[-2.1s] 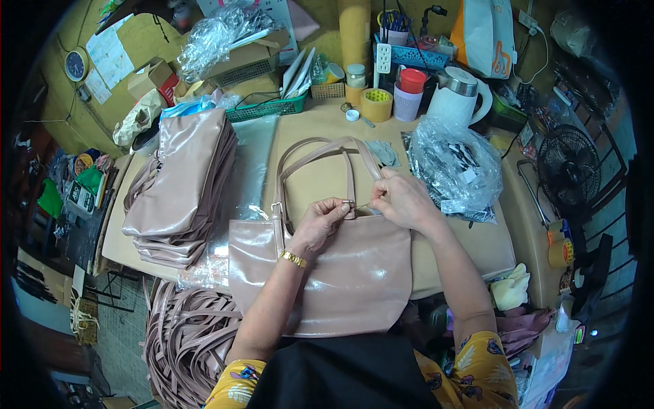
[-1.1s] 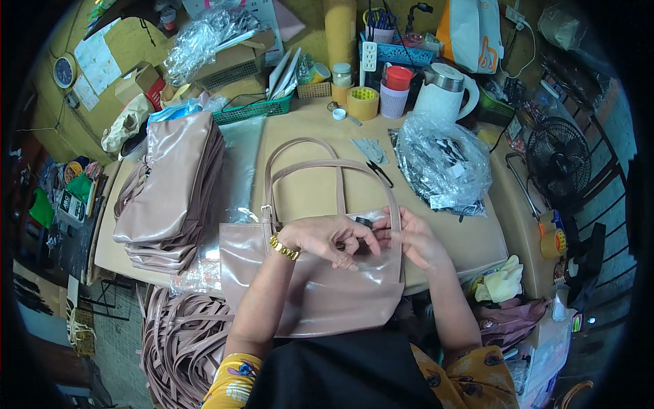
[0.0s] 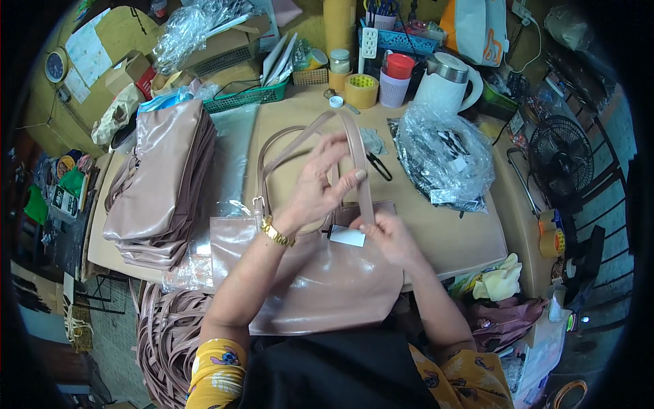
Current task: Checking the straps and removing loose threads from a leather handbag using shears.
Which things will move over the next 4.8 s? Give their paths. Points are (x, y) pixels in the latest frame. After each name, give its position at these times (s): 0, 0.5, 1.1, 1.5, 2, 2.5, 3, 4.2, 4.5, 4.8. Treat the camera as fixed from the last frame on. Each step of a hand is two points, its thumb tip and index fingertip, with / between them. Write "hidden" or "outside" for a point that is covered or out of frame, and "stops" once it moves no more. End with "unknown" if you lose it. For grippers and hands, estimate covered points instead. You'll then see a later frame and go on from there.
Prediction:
left hand: (352, 162)/(346, 147) (334, 205)/(336, 197) (334, 213)/(331, 203) (334, 222)/(333, 200) (331, 208)/(329, 197) (330, 215)/(329, 190) (335, 222)/(331, 191) (335, 210)/(322, 190) (328, 208)/(322, 188) (329, 212)/(329, 195)
right hand: (359, 225)/(356, 229) (351, 172)/(350, 171) (338, 183)/(340, 182) (339, 198)/(345, 199) (336, 201)/(343, 202) (343, 229)/(339, 225) (344, 275)/(339, 266) (342, 184)/(346, 186) (346, 219)/(340, 214) (336, 246)/(339, 243)

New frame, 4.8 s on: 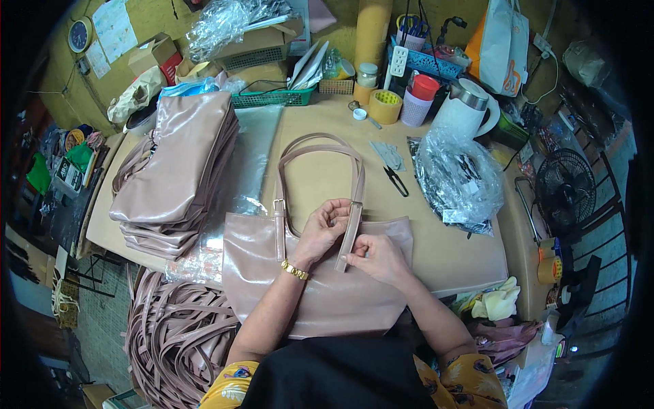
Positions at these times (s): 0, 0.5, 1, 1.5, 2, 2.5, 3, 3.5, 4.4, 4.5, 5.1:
pink leather handbag with two buckled straps: (323, 278) (323, 276) (322, 276) (321, 277) (322, 277) (323, 276) (322, 276) (322, 277) (324, 275) (325, 274) (332, 238)
left hand: (349, 220)/(350, 204) (358, 225)/(356, 220) (375, 240)/(348, 218) (367, 234)/(346, 216) (353, 223)/(349, 218) (364, 232)/(349, 223) (354, 221)/(353, 218) (337, 201)/(349, 205) (356, 175)/(361, 179) (355, 163)/(360, 166) (285, 218)/(286, 173)
right hand: (351, 254)/(354, 252) (370, 201)/(372, 201) (360, 197)/(359, 197) (359, 205)/(361, 205) (360, 195)/(363, 198) (356, 198)/(363, 201) (354, 207)/(358, 206) (347, 231)/(357, 216) (359, 242)/(356, 239) (355, 250)/(351, 245) (415, 273)/(427, 238)

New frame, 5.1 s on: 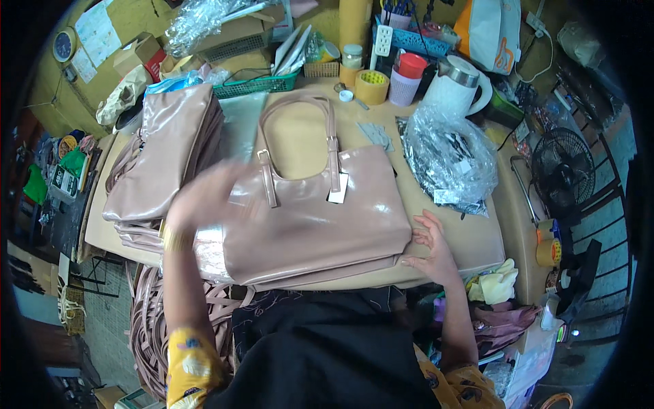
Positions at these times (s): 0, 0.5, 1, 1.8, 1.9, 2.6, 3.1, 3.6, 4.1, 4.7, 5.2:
pink leather handbag with two buckled straps: (319, 223) (311, 224) (306, 230) (311, 215) (311, 215) (345, 243) (320, 248) outside outside outside outside
left hand: (266, 207)/(264, 162) (240, 278)/(241, 266) (261, 266)/(266, 254) (169, 314)/(164, 308) (177, 316)/(175, 310) (261, 175)/(244, 169) (168, 128)/(167, 102) unknown
right hand: (405, 255)/(415, 218) (411, 239)/(400, 228) (378, 229)/(373, 211) (387, 232)/(390, 198) (395, 222)/(406, 192) (396, 265)/(408, 246) (402, 263)/(410, 229) (187, 379)/(158, 362) outside (222, 374)/(219, 374) (243, 329)/(235, 324)

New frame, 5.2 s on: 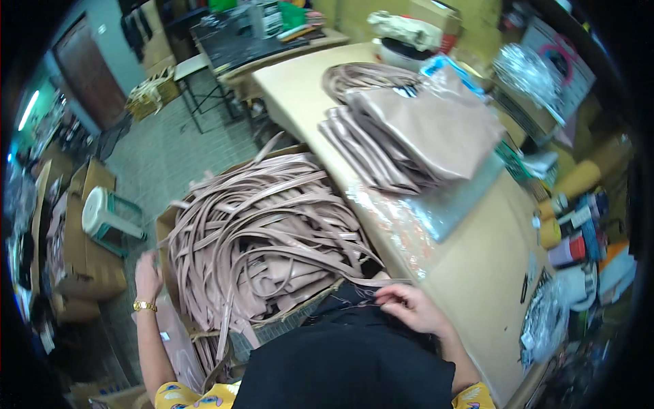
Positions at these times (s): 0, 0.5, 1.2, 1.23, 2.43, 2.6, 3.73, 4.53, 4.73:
pink leather handbag with one strap: (434, 125) (444, 122) (456, 111) (463, 110) (471, 267) (476, 265) stops
loose pink leather strap: hidden hidden hidden hidden hidden (242, 197) (474, 269) (422, 246) (447, 271)
small black thread shears: (524, 287) (524, 287) hidden hidden hidden hidden hidden (529, 310) (522, 308)
left hand: (158, 265)/(155, 254) (406, 143)/(374, 117) (421, 188)/(423, 177) (421, 189)/(423, 177) (246, 225)/(244, 218) (250, 205)/(244, 197) (482, 256)/(475, 261) (415, 219)/(407, 224) (442, 249)/(433, 251)
right hand: (385, 306)/(379, 296) (500, 176)/(483, 172) (533, 95)/(534, 73) (547, 107)/(547, 81) (521, 308)/(527, 297) (524, 303)/(529, 291) (495, 301)/(492, 293) (522, 308)/(523, 298) (470, 304)/(478, 283)

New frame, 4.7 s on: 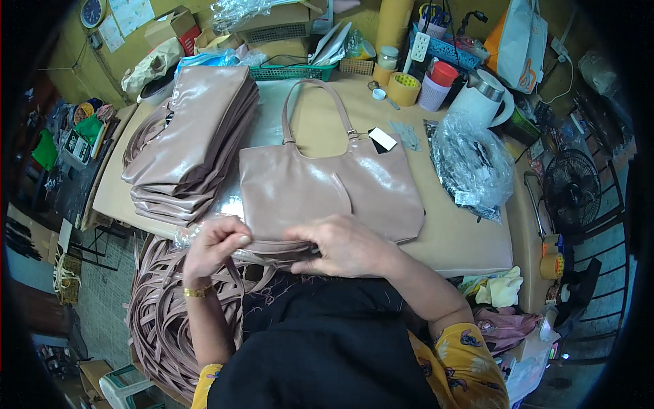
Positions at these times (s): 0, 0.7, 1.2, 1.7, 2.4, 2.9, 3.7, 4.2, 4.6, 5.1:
loose pink leather strap: (261, 247) (247, 236) (318, 243) (310, 228) (297, 222) (291, 225) (249, 272) (244, 273) (246, 288) (244, 280)
small black thread shears: (405, 191) (375, 202) (353, 217) (338, 214) (319, 234) (318, 233) (332, 245) (343, 216) (343, 218) (324, 238)
left hand: (241, 234)/(241, 239) (205, 233)/(202, 246) (317, 243)/(321, 223) (305, 232)/(304, 228) (296, 231)/(292, 229) (296, 235)/(292, 234) (283, 225)/(284, 218) (313, 250)/(311, 237) (307, 240)/(309, 240) (300, 233)/(300, 233)
right hand: (312, 253)/(306, 227) (359, 220)/(357, 220) (332, 224)/(346, 237) (326, 216)/(330, 210) (321, 241)/(322, 224) (319, 240)/(326, 230) (309, 243)/(314, 240) (321, 223)/(330, 225) (321, 219)/(327, 212) (322, 246)/(333, 235)

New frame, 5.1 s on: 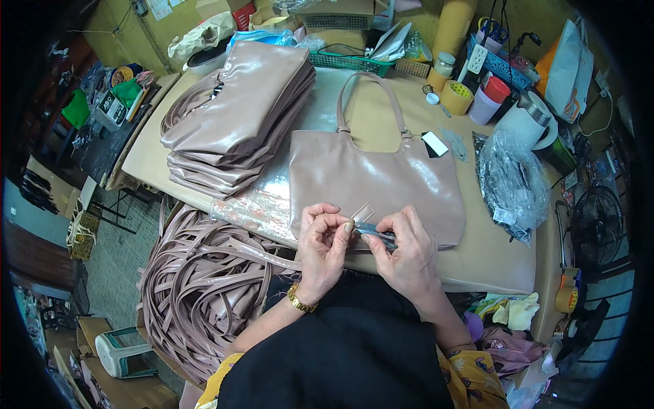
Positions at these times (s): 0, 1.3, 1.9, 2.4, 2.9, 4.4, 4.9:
small black thread shears: (375, 232) (379, 232) (371, 234) (402, 210) (399, 213) (383, 231) (395, 228)
left hand: (350, 223)/(350, 223) (351, 224)/(349, 225) (352, 227)/(349, 230) (353, 235)/(356, 223) (348, 220)/(352, 223) (359, 231)/(344, 200) (357, 230)/(359, 229)
right hand: (371, 239)/(385, 230) (377, 237)/(385, 220) (373, 240)/(383, 234) (383, 211)/(386, 222) (381, 213)/(383, 224) (376, 232)/(393, 223) (377, 226)/(385, 222)

